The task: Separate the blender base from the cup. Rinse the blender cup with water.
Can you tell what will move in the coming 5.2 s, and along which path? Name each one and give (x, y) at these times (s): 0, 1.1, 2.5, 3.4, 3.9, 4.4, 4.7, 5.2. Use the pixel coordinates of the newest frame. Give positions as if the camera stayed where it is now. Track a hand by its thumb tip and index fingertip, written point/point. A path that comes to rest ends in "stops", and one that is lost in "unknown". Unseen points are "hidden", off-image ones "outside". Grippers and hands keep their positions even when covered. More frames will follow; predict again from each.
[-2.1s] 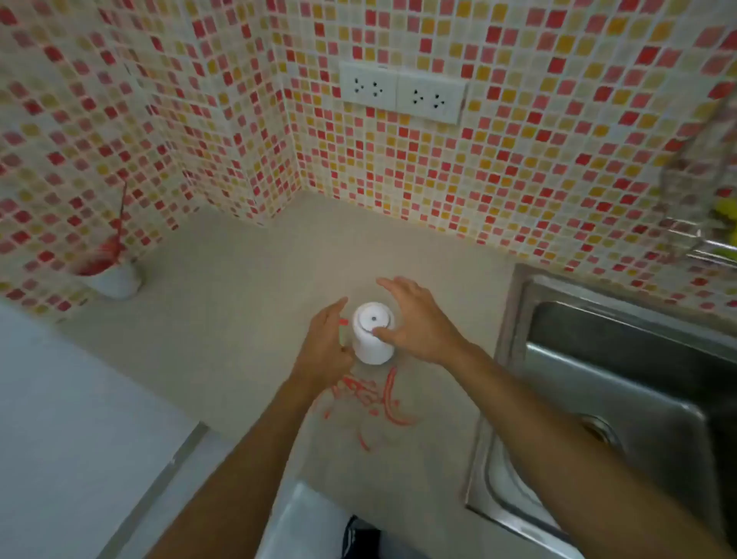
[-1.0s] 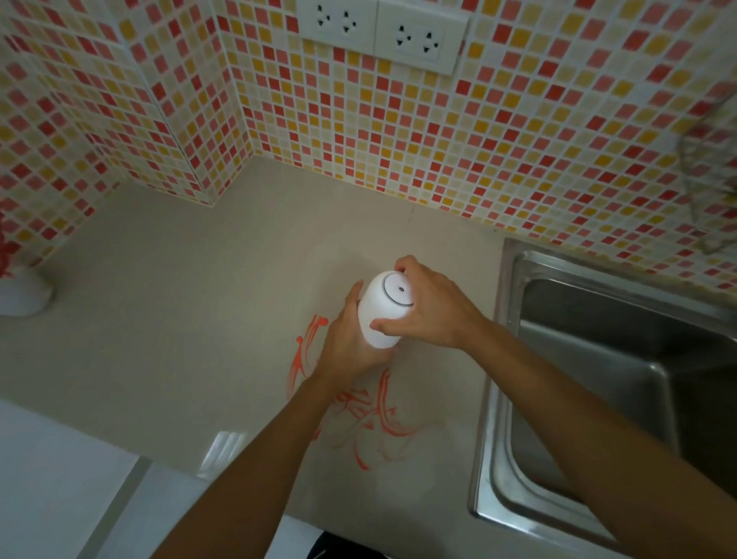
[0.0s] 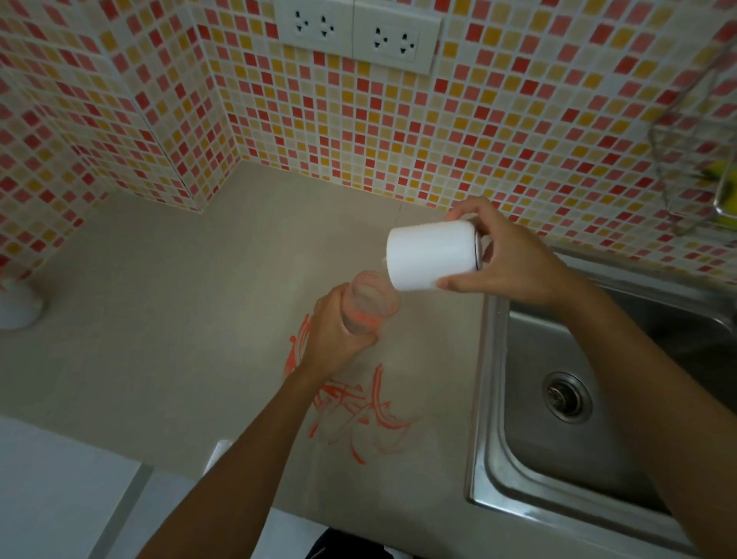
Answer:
white blender base: (433, 255) (429, 330) stops
clear blender cup: (368, 303) (385, 364) (612, 421) outside outside outside outside outside
left hand: (382, 336)/(356, 288) (417, 396)/(381, 348) (589, 429)/(610, 392) outside outside outside outside outside
right hand: (443, 286)/(451, 219) (438, 370)/(486, 315) (677, 499)/(674, 479) outside outside outside outside outside

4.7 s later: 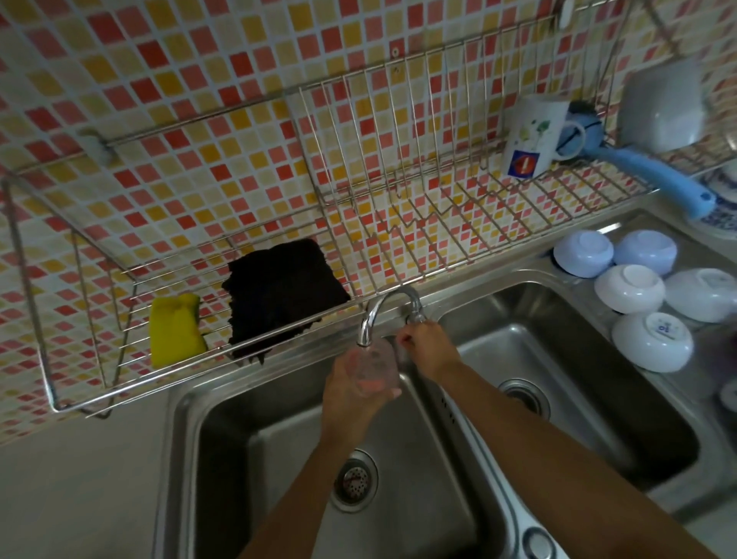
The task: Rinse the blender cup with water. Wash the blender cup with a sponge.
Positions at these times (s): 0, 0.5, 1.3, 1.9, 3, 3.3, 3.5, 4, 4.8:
clear blender cup: (372, 368) (375, 368) (361, 369) (350, 431) outside (281, 530) (245, 517) (172, 448) (175, 476)
yellow sponge: (176, 331) (176, 331) (176, 331) (176, 331) (176, 331) (176, 331) (176, 331) (157, 329) (192, 440)
left hand: (403, 399)/(375, 361) (401, 400)/(367, 352) (387, 400)/(362, 352) (377, 465)/(348, 412) (329, 556)/outside outside/(281, 508) outside/(231, 490) (202, 483)/(150, 421) (194, 512)/(154, 449)
right hand: (409, 342)/(399, 342) (417, 339)/(400, 330) (432, 330)/(423, 327) (423, 395)/(419, 371) (422, 546)/(416, 525) (397, 545)/(389, 505) (308, 462)/(306, 434) (129, 340)/(145, 324) (181, 472)/(148, 437)

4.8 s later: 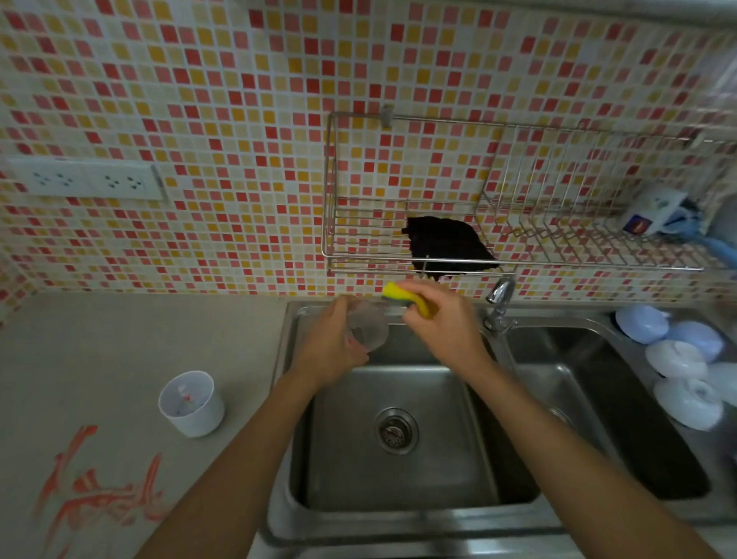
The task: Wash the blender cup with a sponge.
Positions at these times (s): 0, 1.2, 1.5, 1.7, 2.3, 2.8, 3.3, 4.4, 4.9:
clear blender cup: (366, 326) (417, 350) (418, 346) (409, 329) (409, 339) (412, 339) stops
yellow sponge: (408, 299) (421, 352) (421, 360) (419, 338) (414, 340) (411, 353) (419, 355) (419, 334) (416, 360)
left hand: (369, 354)/(360, 304) (423, 370)/(425, 328) (421, 370)/(422, 323) (423, 367)/(401, 305) (417, 363)/(406, 312) (406, 359)/(410, 311) (409, 373)/(413, 315) (416, 362)/(409, 312) (416, 368)/(415, 315)
right hand: (408, 310)/(397, 281) (442, 374)/(427, 364) (441, 387)/(426, 376) (441, 351)/(427, 346) (441, 356)/(419, 349) (429, 362)/(412, 352) (436, 366)/(417, 355) (440, 352)/(423, 342) (434, 365)/(416, 357)

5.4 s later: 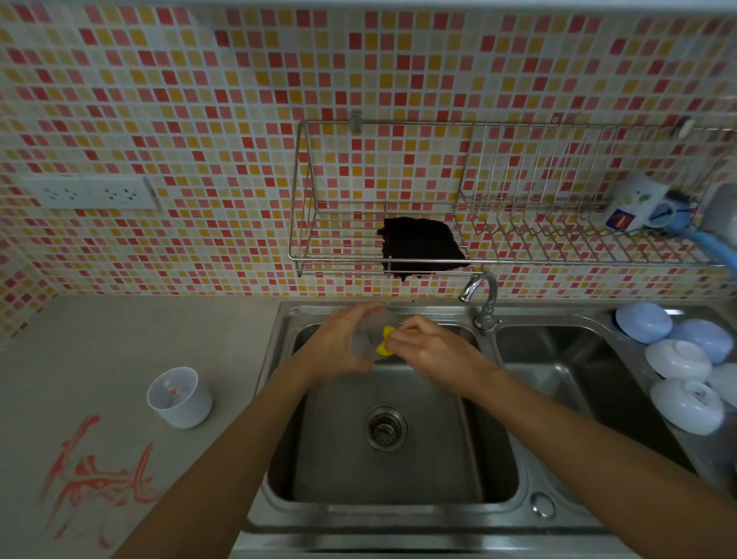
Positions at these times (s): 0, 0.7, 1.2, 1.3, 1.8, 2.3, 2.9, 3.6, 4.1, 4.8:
clear blender cup: (373, 334) (382, 343) (384, 345) (380, 337) (377, 329) (380, 337) (374, 340) (375, 329) stops
yellow sponge: (387, 341) (391, 337) (393, 346) (393, 335) (389, 337) (389, 331) (382, 349) (387, 334) (386, 327) (387, 322)
left hand: (377, 366)/(380, 304) (387, 375)/(387, 317) (390, 379)/(394, 321) (392, 370)/(388, 308) (397, 368)/(379, 304) (378, 365)/(384, 307) (376, 371)/(384, 312) (393, 367)/(380, 302) (387, 364)/(389, 305) (383, 360)/(390, 302)
right hand: (407, 355)/(386, 346) (416, 368)/(396, 356) (411, 365)/(390, 356) (419, 358)/(391, 349) (404, 358)/(387, 347) (412, 351)/(392, 336) (400, 361)/(382, 353) (402, 348)/(389, 342) (410, 345)/(392, 336) (411, 338)/(393, 326)

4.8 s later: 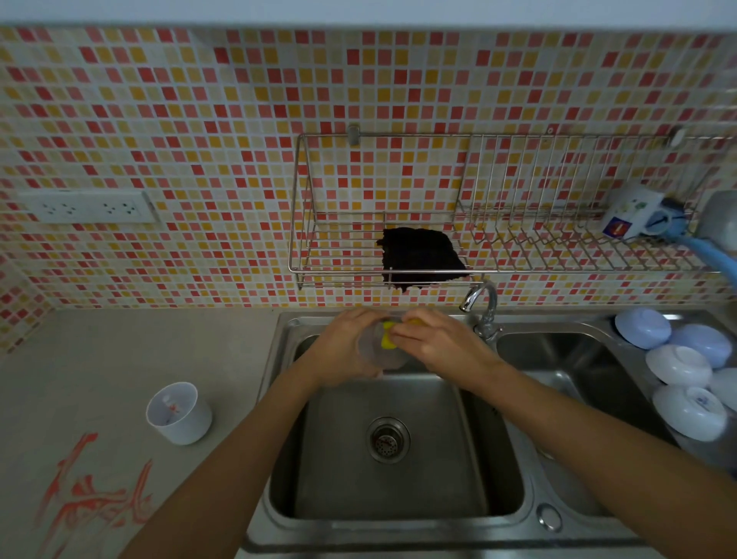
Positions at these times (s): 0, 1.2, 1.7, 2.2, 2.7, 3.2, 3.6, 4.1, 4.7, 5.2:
clear blender cup: (381, 345) (358, 359) (336, 369) (333, 373) (362, 362) (399, 365) (401, 362) (400, 376) (398, 368) (403, 368)
yellow sponge: (389, 334) (354, 378) (337, 382) (342, 383) (375, 366) (409, 376) (414, 367) (410, 390) (416, 379) (425, 382)
left hand: (386, 373)/(392, 314) (359, 385)/(365, 332) (339, 394)/(346, 343) (338, 397)/(342, 343) (364, 392)/(366, 339) (402, 394)/(400, 341) (401, 390)/(400, 339) (404, 400)/(401, 351) (402, 399)/(400, 348) (406, 395)/(403, 342)
right hand: (414, 350)/(395, 338) (366, 380)/(350, 372) (351, 391)/(331, 380) (351, 399)/(335, 390) (396, 391)/(374, 378) (430, 385)/(407, 377) (435, 386)/(415, 372) (422, 392)/(406, 388) (423, 382)/(412, 374) (435, 391)/(422, 380)

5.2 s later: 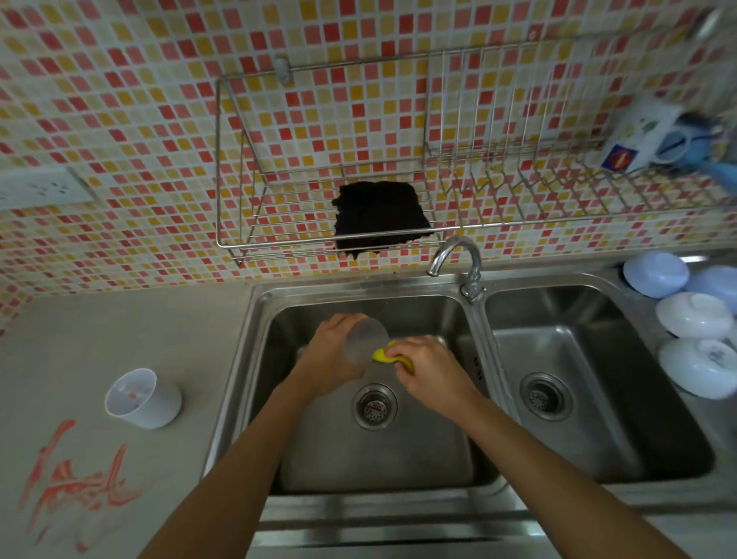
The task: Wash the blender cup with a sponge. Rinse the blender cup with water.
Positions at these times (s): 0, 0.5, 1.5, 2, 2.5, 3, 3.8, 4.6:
clear blender cup: (365, 342) (375, 338) (287, 322) (327, 326) (422, 303) (430, 295) (432, 322) (434, 315)
yellow sponge: (390, 356) (389, 348) (283, 216) (302, 228) stops
left hand: (368, 371)/(364, 314) (381, 371)/(374, 315) (302, 349)/(289, 303) (343, 351)/(325, 305) (438, 332)/(417, 286) (447, 320)/(431, 285) (448, 347)/(433, 313) (453, 338)/(428, 297)
right hand: (398, 366)/(385, 355) (404, 362)/(387, 349) (285, 217)/(284, 217) (375, 278)/(368, 267) (471, 298)/(464, 287) (462, 310)/(453, 306) (461, 306)/(455, 306) (476, 289)/(478, 287)

